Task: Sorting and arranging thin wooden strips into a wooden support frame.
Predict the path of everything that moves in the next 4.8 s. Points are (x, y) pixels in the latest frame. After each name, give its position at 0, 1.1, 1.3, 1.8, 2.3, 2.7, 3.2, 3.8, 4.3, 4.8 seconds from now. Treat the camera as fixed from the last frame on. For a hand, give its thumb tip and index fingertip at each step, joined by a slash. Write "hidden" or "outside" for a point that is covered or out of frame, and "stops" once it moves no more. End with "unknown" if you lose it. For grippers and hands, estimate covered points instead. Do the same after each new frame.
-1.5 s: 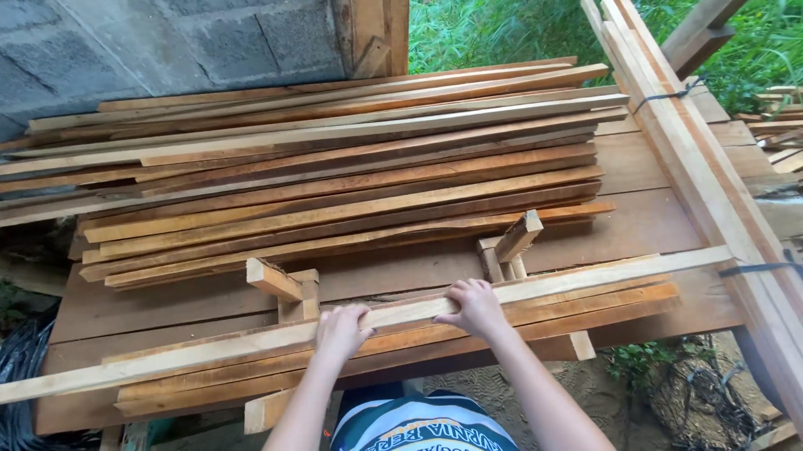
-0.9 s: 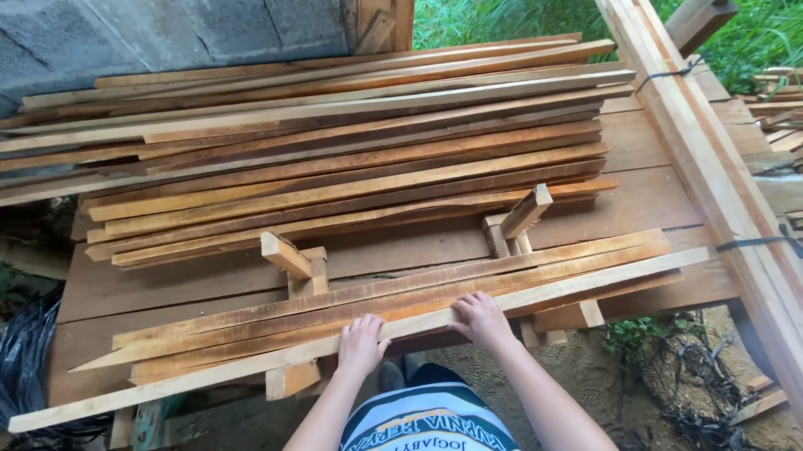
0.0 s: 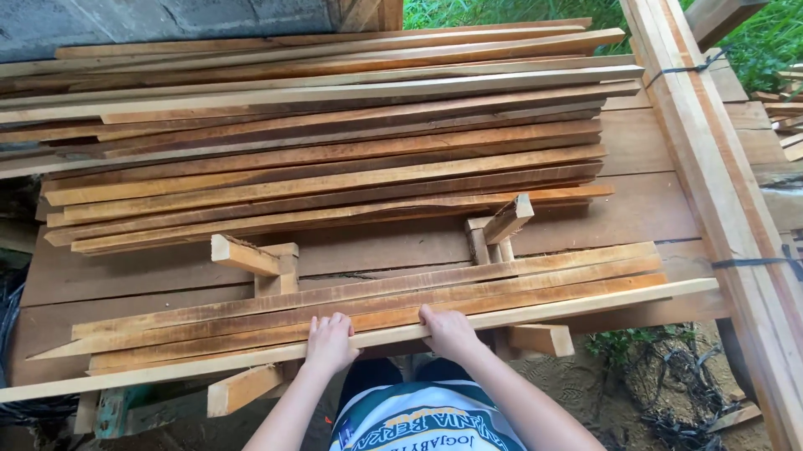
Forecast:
pale wooden strip: (383, 336) (372, 336) (375, 310) (366, 290) (365, 276) (359, 263) stops
pale wooden strip with pointed end: (314, 95) (314, 95) (314, 95) (314, 95) (314, 95) (314, 95) (342, 105) (347, 116) (351, 146) (358, 217)
long pale wooden strip: hidden hidden hidden hidden hidden hidden (344, 123) (348, 140) (335, 181) (300, 190)
left hand: (354, 354)/(347, 338) (353, 353)/(350, 332) (346, 322)/(344, 312) (353, 314)/(346, 291) (348, 288)/(349, 279) (357, 212)/(358, 206) (308, 129)/(293, 101) (309, 146)/(300, 117) (335, 160)/(314, 156) (349, 237)/(325, 239)
right hand: (426, 337)/(428, 324) (418, 339)/(417, 319) (413, 309)/(419, 295) (405, 300)/(407, 273) (411, 281)/(413, 265) (396, 209)/(399, 202) (393, 118)/(401, 82) (413, 147)/(414, 115) (417, 164)/(431, 147) (396, 227)/(423, 215)

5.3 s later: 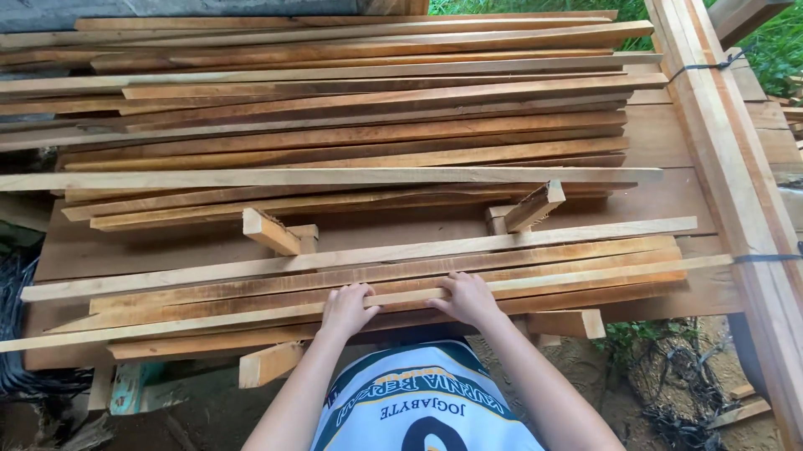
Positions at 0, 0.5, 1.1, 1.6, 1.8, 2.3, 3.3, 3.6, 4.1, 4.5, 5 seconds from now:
pale wooden strip: (376, 254) (376, 254) (376, 254) (376, 254) (376, 254) (376, 254) (376, 254) (392, 254) (402, 262) (401, 305) (402, 311)
pale wooden strip with pointed end: (383, 299) (382, 312) (390, 314) (382, 314) (382, 314) (386, 311) (382, 265) (382, 256) stops
left hand: (377, 310)/(371, 299) (370, 328)/(367, 311) (378, 331)/(371, 316) (375, 333)/(375, 315) (376, 332)/(376, 314) (385, 332)/(380, 313) (377, 281)/(377, 278) (375, 267)/(363, 256) (386, 280)/(383, 265) (387, 315)/(374, 303) (389, 315)/(365, 285)
right hand: (431, 303)/(439, 287) (436, 320)/(438, 300) (435, 324)/(439, 305) (430, 327)/(430, 306) (426, 326)/(428, 305) (418, 326)/(424, 307) (427, 273)/(428, 269) (425, 260)/(434, 248) (421, 265)/(438, 253) (420, 312)/(436, 301) (419, 324)/(429, 301)

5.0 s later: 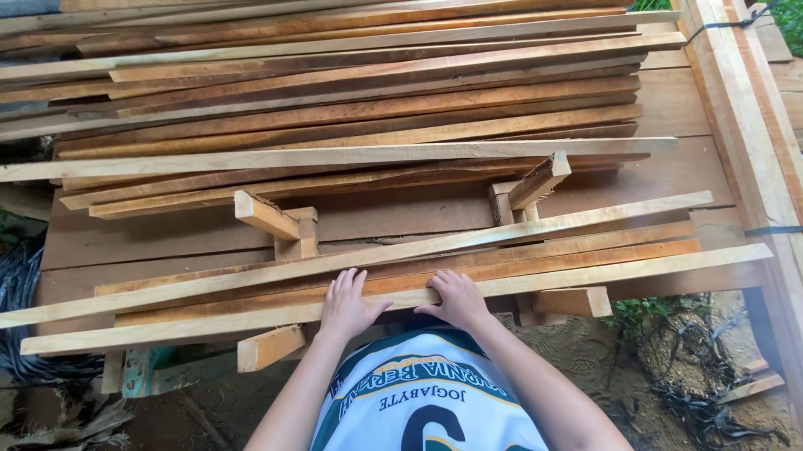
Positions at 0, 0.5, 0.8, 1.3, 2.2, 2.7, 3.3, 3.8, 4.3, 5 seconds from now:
pale wooden strip: (401, 299) (402, 295) (401, 299) (402, 299) (398, 298) (403, 297) (395, 298) (393, 289) (395, 285) (391, 270)
left hand: (388, 303)/(364, 272) (391, 307)/(373, 274) (381, 317)/(380, 296) (384, 314)/(379, 299) (385, 315)/(381, 293) (394, 316)/(378, 278) (381, 321)/(379, 280) (371, 297)/(371, 282) (368, 304)/(369, 283) (369, 280)/(365, 268)
right hand: (419, 311)/(430, 288) (419, 305)/(428, 285) (423, 307)/(428, 287) (422, 308)/(426, 290) (412, 308)/(418, 285) (418, 277)/(420, 265) (411, 314)/(413, 282) (418, 290)/(421, 278) (427, 295)/(424, 273) (423, 272)/(425, 263)

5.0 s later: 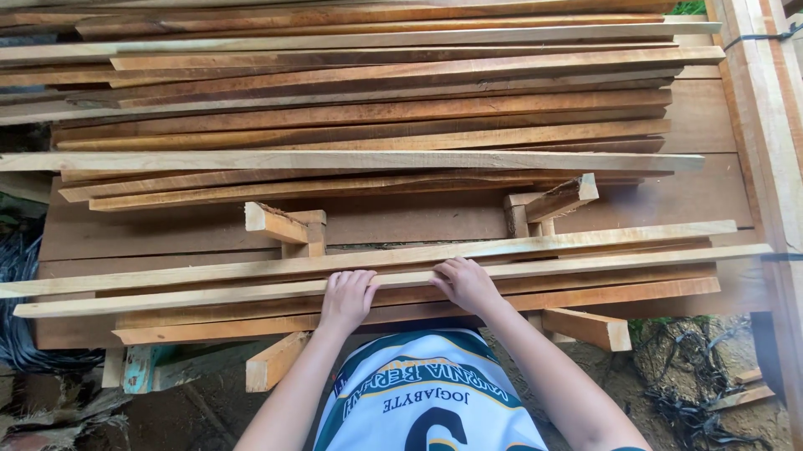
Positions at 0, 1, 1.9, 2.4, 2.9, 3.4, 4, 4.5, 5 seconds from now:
pale yellowish wooden strip: (361, 40) (361, 40) (361, 40) (361, 40) (361, 40) (395, 53) (399, 56) (414, 95) (441, 243)
left hand: (377, 285)/(374, 273) (374, 294)/(372, 273) (380, 292)/(369, 258) (394, 263)/(381, 258) (350, 61)/(328, 35) (350, 90)/(332, 65) (339, 83)/(327, 49) (379, 113)/(370, 109) (424, 260)/(406, 241)
right hand: (433, 281)/(435, 271) (432, 287)/(430, 265) (423, 289)/(426, 249) (434, 253)/(432, 248) (416, 58)/(445, 22) (418, 81)/(438, 50) (423, 67)/(443, 49) (450, 99)/(468, 103) (459, 249)/(468, 241)

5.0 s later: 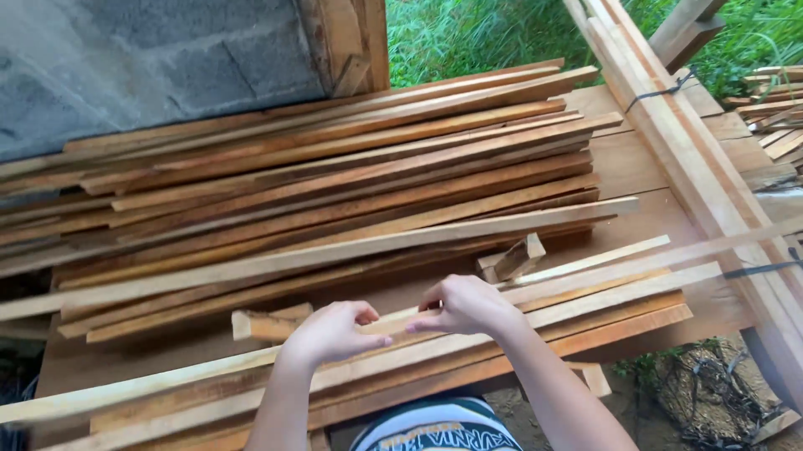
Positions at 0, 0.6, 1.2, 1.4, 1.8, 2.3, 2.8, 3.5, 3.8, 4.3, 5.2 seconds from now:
pale yellowish wooden strip: (395, 326) (402, 384) (402, 383) (402, 384) (399, 386) (400, 384) (402, 382) (400, 381) (402, 384) stops
left hand: (383, 344)/(369, 326) (384, 398)/(376, 377) (370, 400)/(366, 387) (369, 406)/(365, 380) (375, 407)/(366, 381) (380, 408)/(367, 388) (374, 404)/(372, 382) (376, 403)/(372, 380) (386, 406)/(376, 382) (387, 373)/(360, 342) (329, 273)/(321, 253)
right hand: (413, 328)/(425, 317) (427, 387)/(429, 364) (426, 388)/(428, 369) (421, 390)/(421, 373) (409, 395)/(412, 366) (415, 389)/(419, 374) (414, 392)/(410, 369) (408, 393)/(404, 370) (409, 370)/(408, 354) (413, 316)/(415, 297) (412, 257)/(407, 236)

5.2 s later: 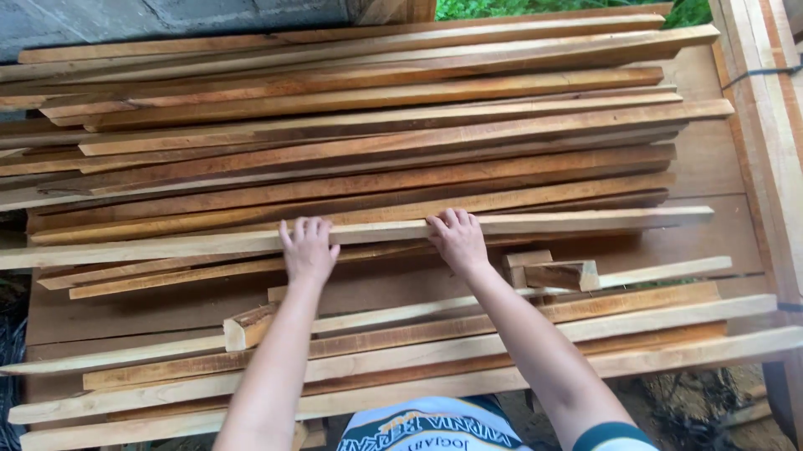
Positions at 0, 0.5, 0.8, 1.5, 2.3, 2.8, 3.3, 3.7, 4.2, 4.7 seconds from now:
pale wooden strip: (408, 355) (408, 355) (408, 355) (408, 355) (408, 355) (408, 355) (394, 350) (399, 349) (401, 335) (396, 336)
long pale wooden strip: (361, 233) (382, 267) (409, 427) (392, 414) (396, 403) (395, 400) (397, 405) (401, 408) (403, 397) (399, 400)
left hand: (335, 249)/(328, 226) (370, 257)/(367, 242) (388, 400)/(379, 380) (388, 396)/(388, 372) (394, 393)/(379, 345) (394, 391)/(379, 343) (384, 355)/(380, 342) (386, 359)/(379, 341) (388, 339)/(387, 326) (388, 368)/(379, 354)
right hand: (433, 242)/(431, 219) (407, 265)/(418, 242) (406, 391)/(435, 368) (429, 391)/(426, 366) (423, 385)/(424, 365) (424, 384)/(424, 362) (426, 382)/(426, 362) (425, 387)/(423, 365) (424, 378)/(425, 356) (423, 385)/(424, 361)

